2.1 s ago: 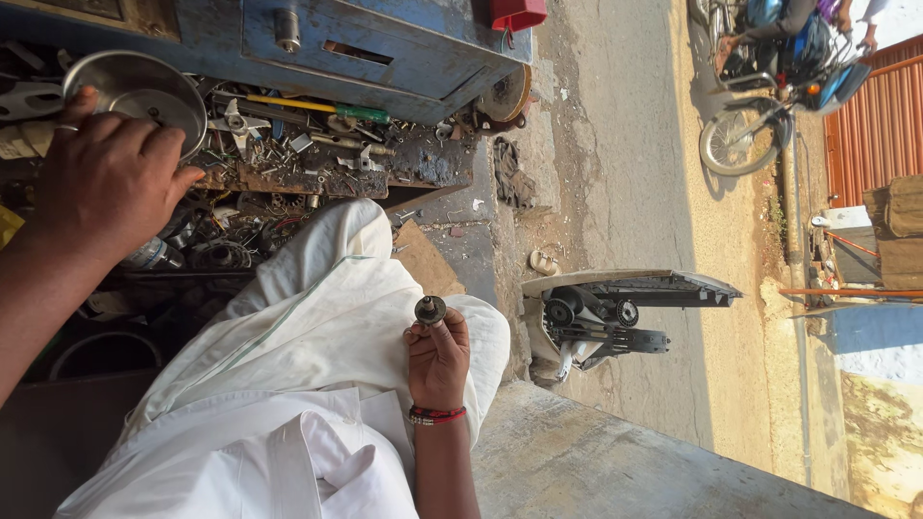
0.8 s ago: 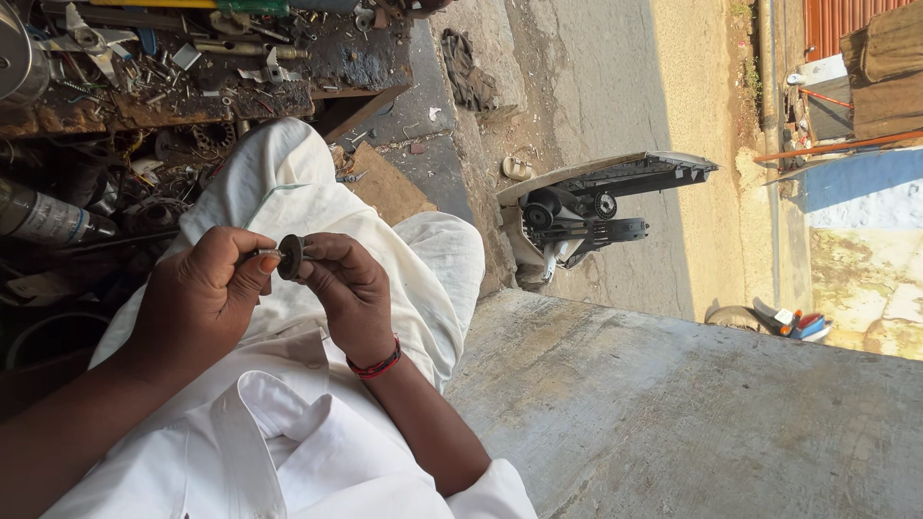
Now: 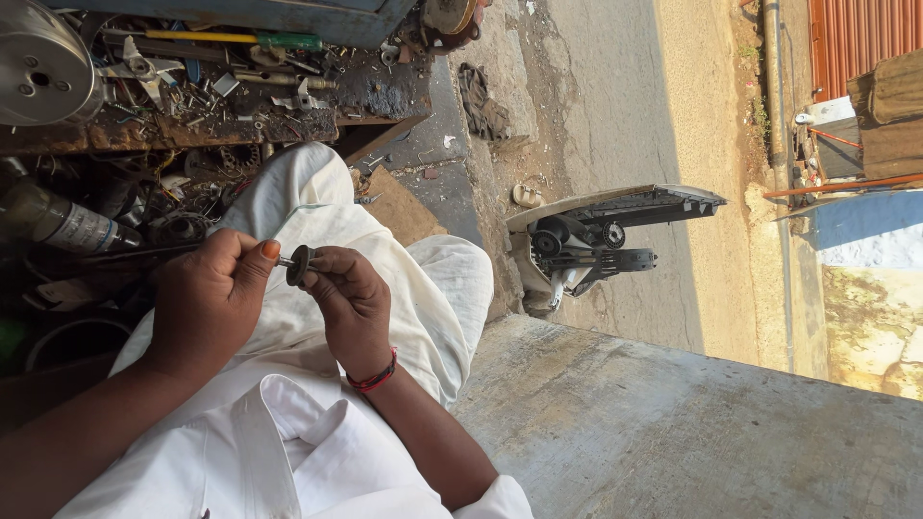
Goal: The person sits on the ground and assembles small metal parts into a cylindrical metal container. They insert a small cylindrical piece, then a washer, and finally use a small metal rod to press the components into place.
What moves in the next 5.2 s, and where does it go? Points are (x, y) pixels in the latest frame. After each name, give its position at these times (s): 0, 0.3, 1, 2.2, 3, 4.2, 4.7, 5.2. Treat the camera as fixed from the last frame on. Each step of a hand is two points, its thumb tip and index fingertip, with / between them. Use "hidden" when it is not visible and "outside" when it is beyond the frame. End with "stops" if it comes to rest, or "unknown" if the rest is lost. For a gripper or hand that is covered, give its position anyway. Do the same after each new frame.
steel mixer jar with black base: (40, 66) (40, 66) (40, 66) (40, 66) (40, 66) (40, 66) (40, 66) (50, 87)
black coupler with metal shaft: (297, 265) (293, 272) (327, 277) (329, 183) (269, 93) hidden hidden hidden
small cylindrical metal bushing: hidden hidden hidden (157, 230) (146, 245) (170, 232) (249, 217) (258, 211)
left hand: (276, 246)/(253, 266) (272, 253)/(253, 267) (227, 232)/(221, 253) (127, 226)/(152, 235) (117, 246)/(143, 253) (155, 225)/(182, 245) outside/(16, 131) (1, 105)/(10, 146)
right hand: (309, 277)/(311, 267) (307, 280)/(307, 266) (305, 295)/(315, 262) (329, 194)/(326, 166) (238, 87)/(253, 74) (174, 259)/(161, 224) (263, 220)/(253, 200) (270, 220)/(262, 201)

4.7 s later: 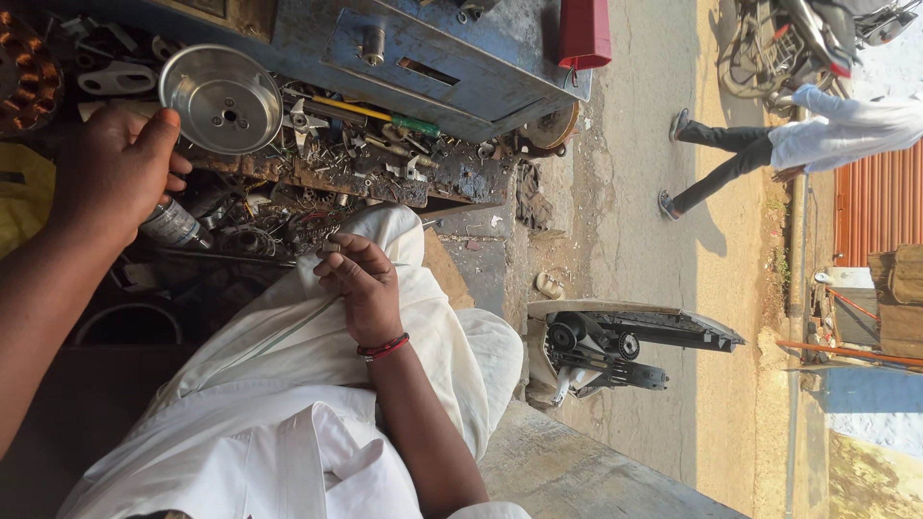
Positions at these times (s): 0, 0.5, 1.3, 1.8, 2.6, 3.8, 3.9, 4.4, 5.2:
steel mixer jar with black base: (221, 101) (226, 115) (338, 269) (360, 287) (336, 270) (301, 286) (300, 285) (313, 286) (326, 289)
small cylindrical metal bushing: (326, 252) (334, 249) hidden hidden (345, 221) hidden hidden (340, 281) (394, 272)
left hand: (176, 114)/(173, 139) (172, 117)/(163, 148) (281, 249)/(240, 271) (308, 276)/(249, 289) (305, 326)/(300, 300) (172, 233)/(230, 223) (171, 230)/(229, 222) (175, 227)/(226, 219) (175, 229)/(217, 233)
right hand: (337, 258)/(334, 238) (342, 258)/(340, 241) (377, 235)/(369, 225) (352, 244)/(349, 223) (359, 224)/(352, 216) (323, 307)/(332, 274) (324, 304)/(331, 271) (346, 300)/(345, 268) (413, 286)/(395, 258)

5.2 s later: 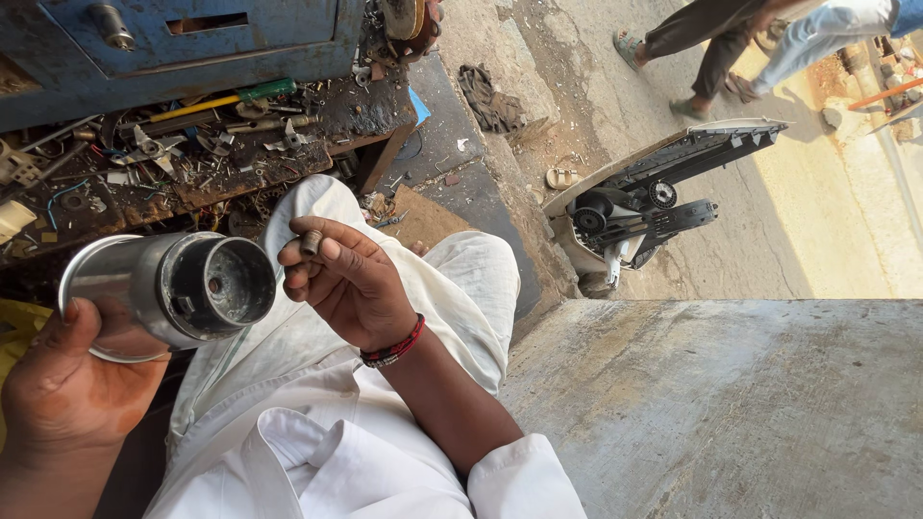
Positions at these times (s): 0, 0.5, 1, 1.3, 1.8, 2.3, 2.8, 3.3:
small cylindrical metal bushing: (310, 244) (269, 282) hidden hidden hidden hidden hidden hidden
left hand: (76, 306)/(126, 290) (87, 313)/(131, 292) (80, 313)/(133, 279) (89, 315)/(141, 300) (97, 299)/(147, 270) (112, 286)/(138, 270) (117, 286)/(141, 283) (107, 284)/(129, 271)
right hand: (336, 248)/(305, 230) (271, 308)/(263, 279) (246, 317)/(234, 297) (252, 328)/(233, 299) (251, 320)/(245, 296) (262, 320)/(262, 305) (265, 324)/(258, 291) (267, 320)/(274, 313)

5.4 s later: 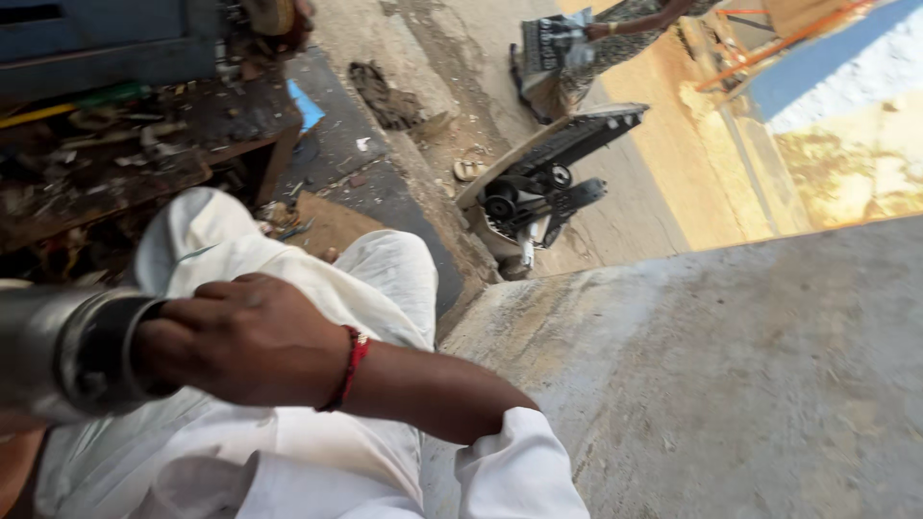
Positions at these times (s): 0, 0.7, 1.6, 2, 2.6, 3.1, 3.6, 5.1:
steel mixer jar with black base: (65, 353) (78, 355) (81, 354) (73, 368) (87, 358) (109, 348) (134, 346) (180, 353)
left hand: outside/(37, 350) outside/(50, 333) outside/(57, 325) outside/(80, 350) outside/(64, 336) (3, 354)/(79, 328) (44, 352)/(111, 320) (91, 352)/(149, 343)
right hand: (162, 368)/(167, 345) (165, 373)/(122, 347) (164, 373)/(127, 346) (166, 377)/(136, 349) (167, 371)/(130, 344) (161, 366)/(134, 336) (192, 356)/(145, 343) (210, 363)/(178, 354)

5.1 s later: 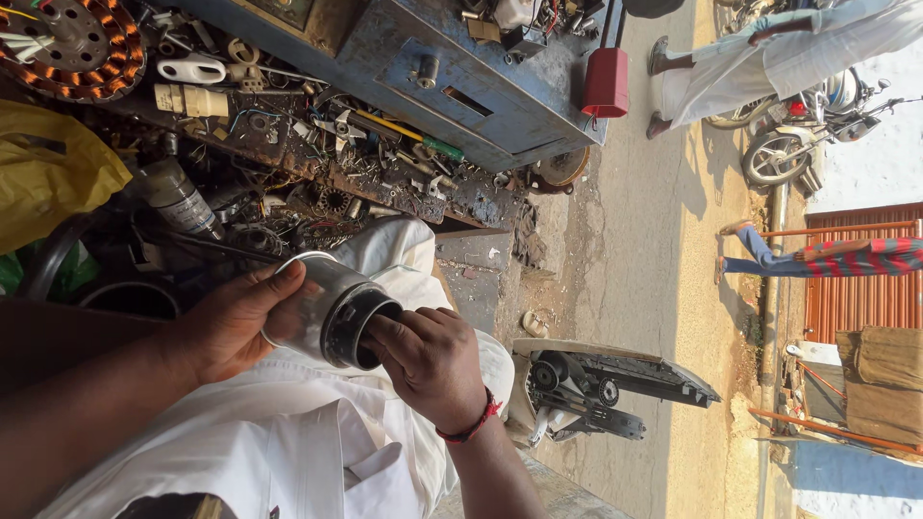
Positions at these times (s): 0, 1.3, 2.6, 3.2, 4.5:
steel mixer jar with black base: (329, 311) (249, 250) (258, 264) (283, 268) (353, 313)
small cylindrical metal bushing: hidden (274, 253) (282, 266) (306, 272) (374, 319)
dark metal rod: (375, 130) hidden hidden (431, 138) (466, 327)
left hand: (291, 267)/(317, 287) (186, 205)/(237, 201) (197, 226)/(236, 226) (229, 226)/(272, 229) (327, 264)/(355, 286)
right hand: (372, 345)/(370, 325) (370, 153)/(373, 143) (366, 136)/(374, 138) (435, 151)/(437, 145) (463, 336)/(484, 312)

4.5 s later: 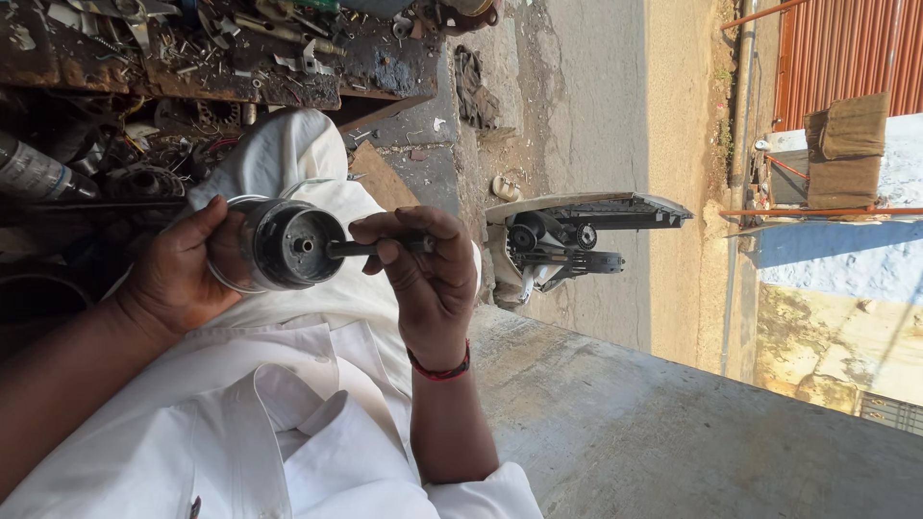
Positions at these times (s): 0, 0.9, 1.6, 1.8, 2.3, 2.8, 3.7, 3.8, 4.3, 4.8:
steel mixer jar with black base: (277, 245) (270, 249) (271, 249) (274, 251) (272, 249) (270, 246) (261, 237) (264, 231) (259, 231) (229, 214)
small cylindrical metal bushing: (304, 245) hidden (295, 251) (297, 253) (295, 250) (291, 248) (287, 233) (287, 231) (283, 236) (268, 225)
dark metal rod: (378, 247) (331, 250) (385, 262) (363, 260) (427, 273) (454, 288) (339, 248) (380, 257) (391, 244) (313, 248)
left hand: (221, 198)/(266, 214) (220, 199)/(271, 217) (223, 202)/(265, 213) (221, 206)/(263, 220) (224, 201)/(266, 215) (219, 200)/(262, 212) (216, 184)/(262, 199) (206, 183)/(257, 196) (204, 177)/(249, 191) (157, 170)/(209, 175)
right hand: (390, 250)/(406, 215) (348, 256)/(352, 238) (432, 288)/(444, 268) (413, 274)/(422, 261) (474, 309)/(490, 292) (490, 324)/(513, 306) (340, 239)/(353, 228) (410, 269)/(432, 252) (426, 245)/(445, 222) (283, 256)/(295, 232)

